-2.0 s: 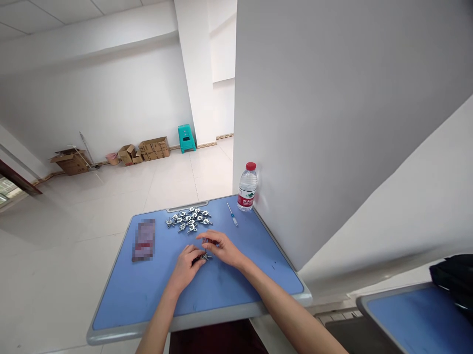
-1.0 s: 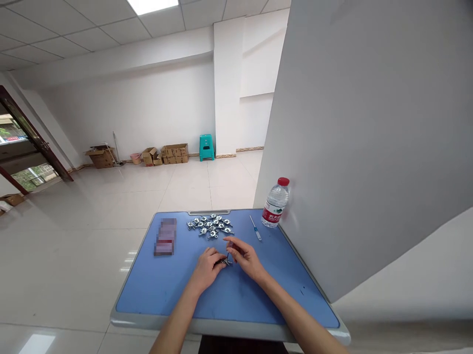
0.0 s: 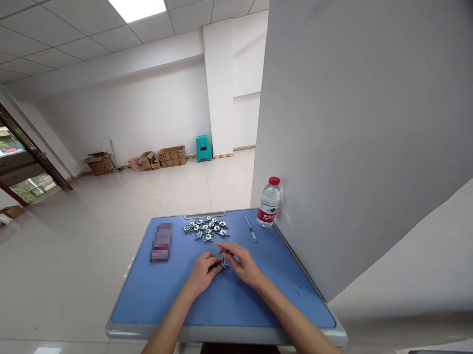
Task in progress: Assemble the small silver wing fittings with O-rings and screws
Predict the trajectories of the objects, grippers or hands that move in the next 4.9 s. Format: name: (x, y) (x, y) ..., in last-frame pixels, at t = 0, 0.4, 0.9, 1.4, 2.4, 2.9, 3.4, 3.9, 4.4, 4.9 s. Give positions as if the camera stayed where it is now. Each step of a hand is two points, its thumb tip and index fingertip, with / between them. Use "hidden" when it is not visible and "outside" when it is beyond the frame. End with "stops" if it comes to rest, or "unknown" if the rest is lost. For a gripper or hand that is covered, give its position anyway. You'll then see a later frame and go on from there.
right hand: (225, 253)/(215, 244) (224, 253)/(217, 247) (225, 252)/(215, 245) (226, 250)/(218, 247) (226, 250)/(220, 247) (223, 252)/(225, 253) (225, 250)/(226, 251) (227, 249)/(222, 246) (228, 247)/(219, 243) (228, 248)/(219, 244)

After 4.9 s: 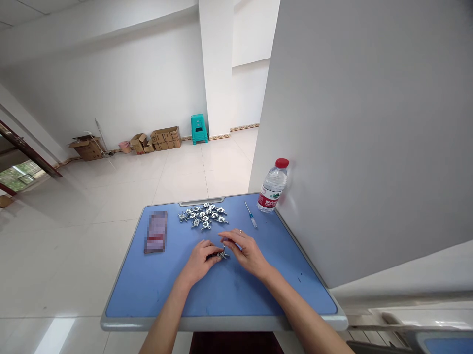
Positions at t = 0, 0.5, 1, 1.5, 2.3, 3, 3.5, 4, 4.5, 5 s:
right hand: (227, 240)/(217, 236) (225, 242)/(216, 240) (225, 241)/(217, 239) (227, 240)/(219, 238) (226, 239)/(220, 240) (226, 241)/(218, 239) (228, 241)/(218, 236) (221, 248)/(211, 245) (220, 247)/(213, 245) (220, 246)/(216, 246)

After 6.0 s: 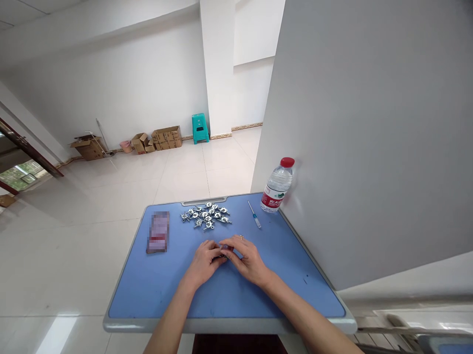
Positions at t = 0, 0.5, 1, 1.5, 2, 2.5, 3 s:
small screwdriver with clear blue handle: (225, 247) (225, 248) (225, 246) (223, 244) (226, 247) (231, 238) (235, 235)
left hand: (225, 256)/(228, 258) (225, 256)/(227, 260) (225, 254)/(226, 259) (226, 255)/(229, 257) (225, 255)/(227, 259) (226, 256)/(231, 251) (220, 250)/(225, 249)
right hand: (224, 249)/(219, 248) (224, 249)/(219, 249) (224, 248)/(219, 252) (224, 246)/(215, 242) (222, 248)/(222, 250) (236, 235)/(232, 234) (238, 229)/(236, 227)

